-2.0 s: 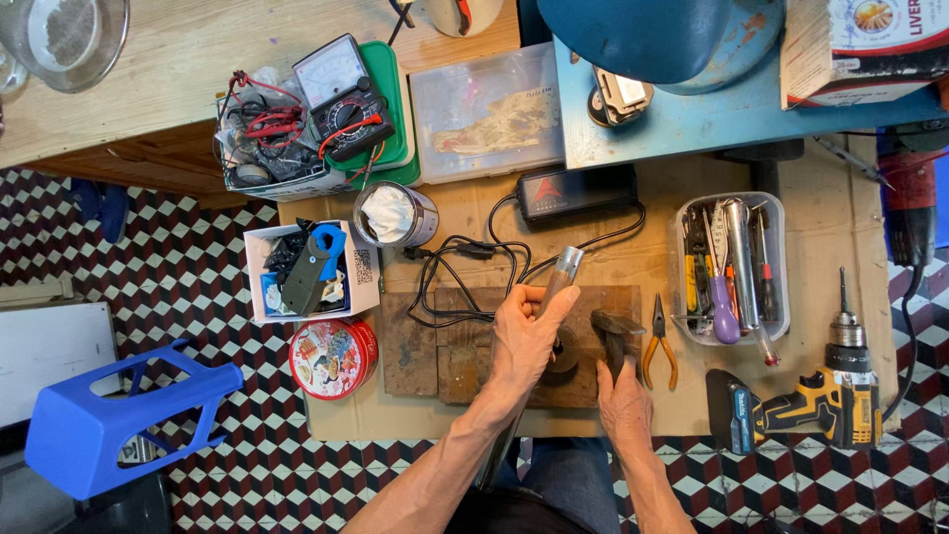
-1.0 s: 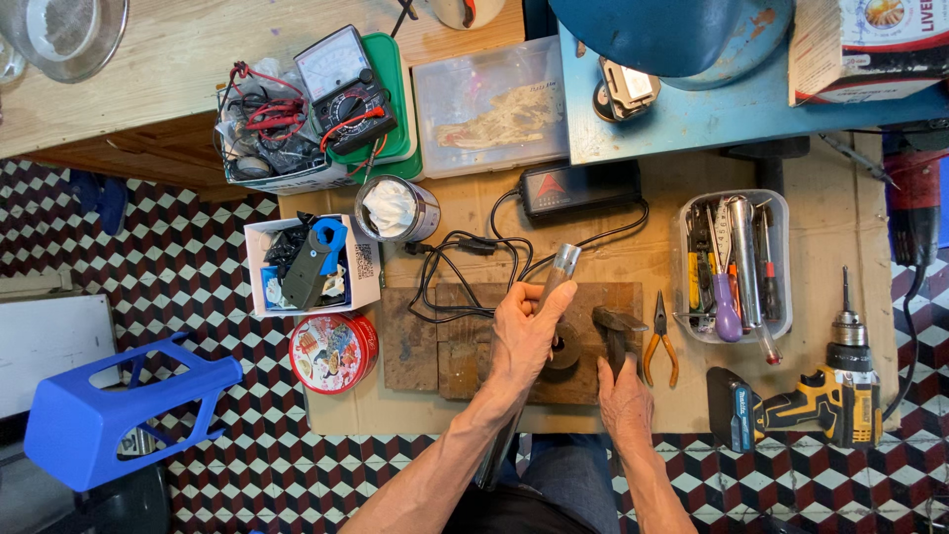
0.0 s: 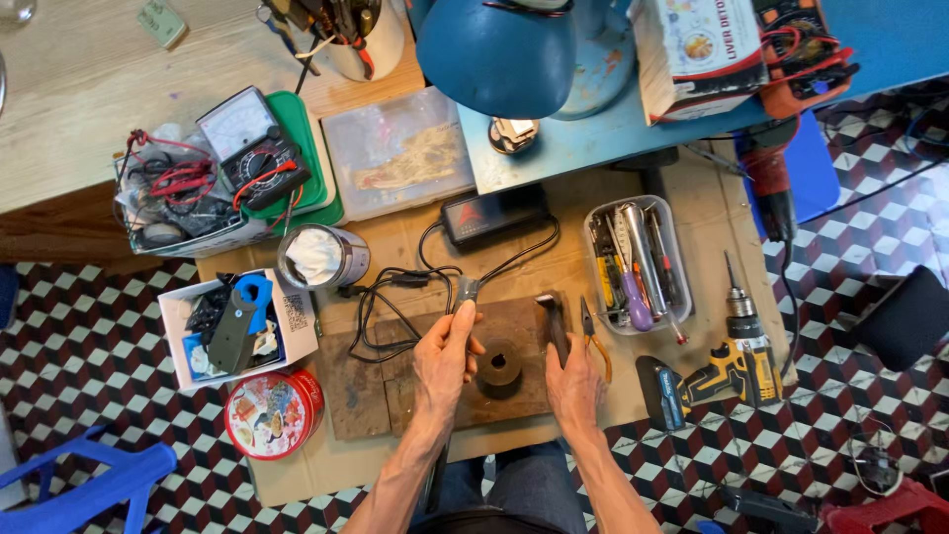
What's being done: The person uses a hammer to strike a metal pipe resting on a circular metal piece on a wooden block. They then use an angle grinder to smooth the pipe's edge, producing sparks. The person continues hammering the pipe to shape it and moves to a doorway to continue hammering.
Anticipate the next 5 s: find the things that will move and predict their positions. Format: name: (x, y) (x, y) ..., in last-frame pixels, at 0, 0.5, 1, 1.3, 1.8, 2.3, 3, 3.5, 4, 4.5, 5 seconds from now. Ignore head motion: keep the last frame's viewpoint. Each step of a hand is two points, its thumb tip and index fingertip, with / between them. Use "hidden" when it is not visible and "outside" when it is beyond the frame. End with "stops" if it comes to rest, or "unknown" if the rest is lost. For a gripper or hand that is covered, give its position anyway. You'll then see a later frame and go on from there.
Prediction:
metal pipe: (448, 389) (453, 392) (467, 407) (523, 381) (542, 343) (547, 330) (547, 332) (537, 353) (538, 347) (538, 347) (537, 359)
hammer with wooden handle: (559, 335) (568, 307) (574, 303) (586, 311) stops
round metal piece with center hole: (500, 371) (500, 371) (500, 371) hidden hidden hidden (516, 343) (507, 335) (517, 317) stops
left hand: (468, 311)/(482, 322) (443, 314)/(456, 329) (488, 340)/(483, 345) (540, 308)/(531, 319) (555, 318)/(535, 297) (555, 317)/(541, 305) (528, 346)/(510, 311) (503, 360)/(497, 311) (514, 339)/(506, 284) (512, 341)/(490, 290) (496, 350)/(477, 310)
right hand: (551, 345)/(567, 332) (562, 345)/(577, 314) (585, 386)/(592, 359) (539, 399)/(555, 380) (523, 397)/(550, 362) (525, 390)/(552, 355) (528, 387)/(555, 352) (522, 402)/(549, 366) (520, 400)/(548, 366) (519, 399)/(548, 365) (526, 392)/(557, 357)

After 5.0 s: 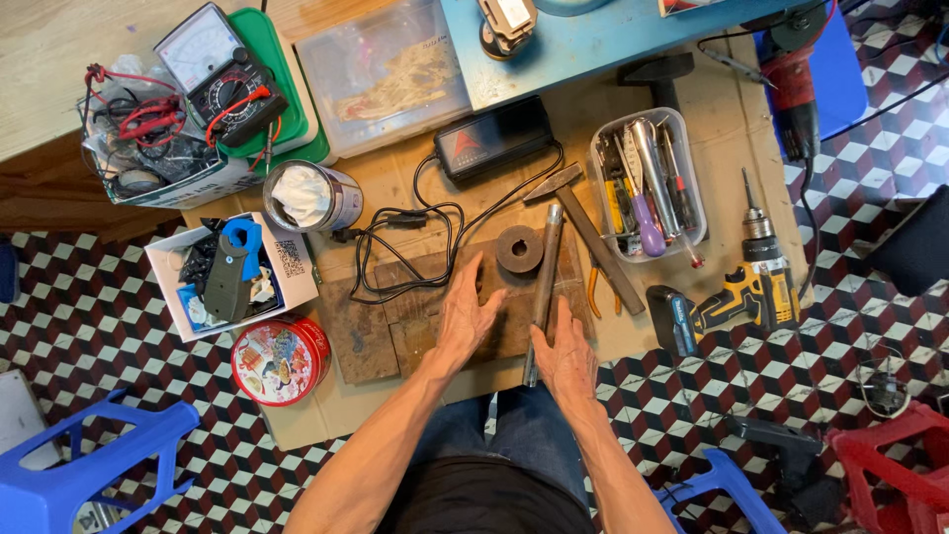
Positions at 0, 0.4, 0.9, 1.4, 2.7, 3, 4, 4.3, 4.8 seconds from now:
red and black angle grinder: (792, 86) (792, 86) (792, 86) (786, 104) outside outside (606, 313) (594, 292) (603, 269)
left hand: (500, 290)/(478, 250) (519, 273)/(519, 262) (641, 291)/(627, 252) (729, 283)/(710, 254) (838, 446)/(785, 447) (836, 496)/(793, 454) (619, 415)/(602, 377) (597, 385)/(585, 341) (560, 315)/(530, 292)
right hand: (533, 331)/(563, 294) (634, 358)/(648, 342) (813, 178)/(851, 158) (753, 121)/(778, 116) outside outside (586, 303)/(595, 295) (576, 280)/(588, 279) (583, 262)/(596, 254)

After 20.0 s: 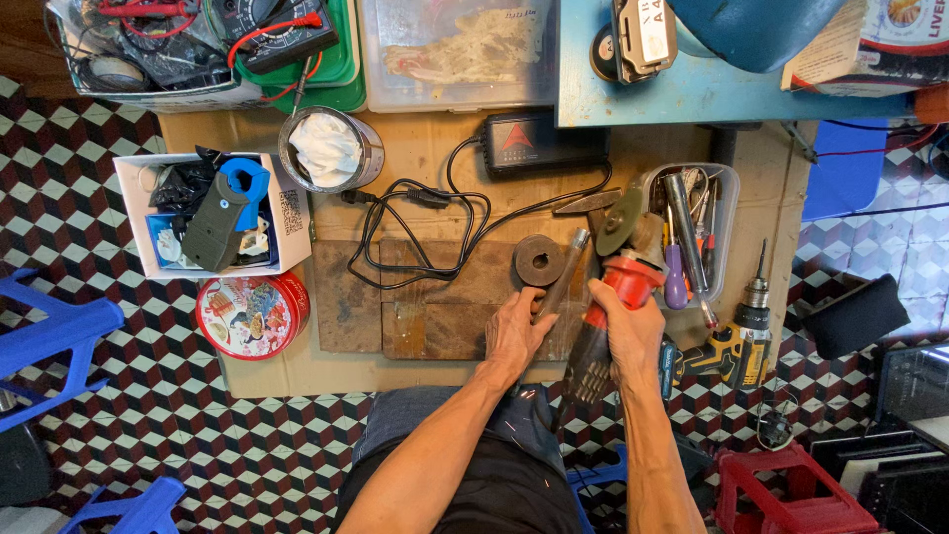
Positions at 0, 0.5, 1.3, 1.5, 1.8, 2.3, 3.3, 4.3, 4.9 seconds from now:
red and black angle grinder: (615, 298) (639, 346) (603, 312) (602, 310) (605, 308) (626, 329) (599, 306) stops
left hand: (555, 317)/(541, 291) (550, 311)/(535, 290) (547, 321)/(531, 290) (550, 320)/(536, 293) (551, 321)/(536, 295) (529, 357)/(535, 320) (543, 314)/(521, 292) (554, 315)/(533, 298) (559, 316)/(537, 300)
right hand: (597, 283)/(607, 279) (628, 322)/(633, 314) (587, 295)/(595, 289) (587, 294)/(595, 287) (590, 289)/(598, 284) (616, 308)/(620, 302) (583, 289)/(592, 278) stops

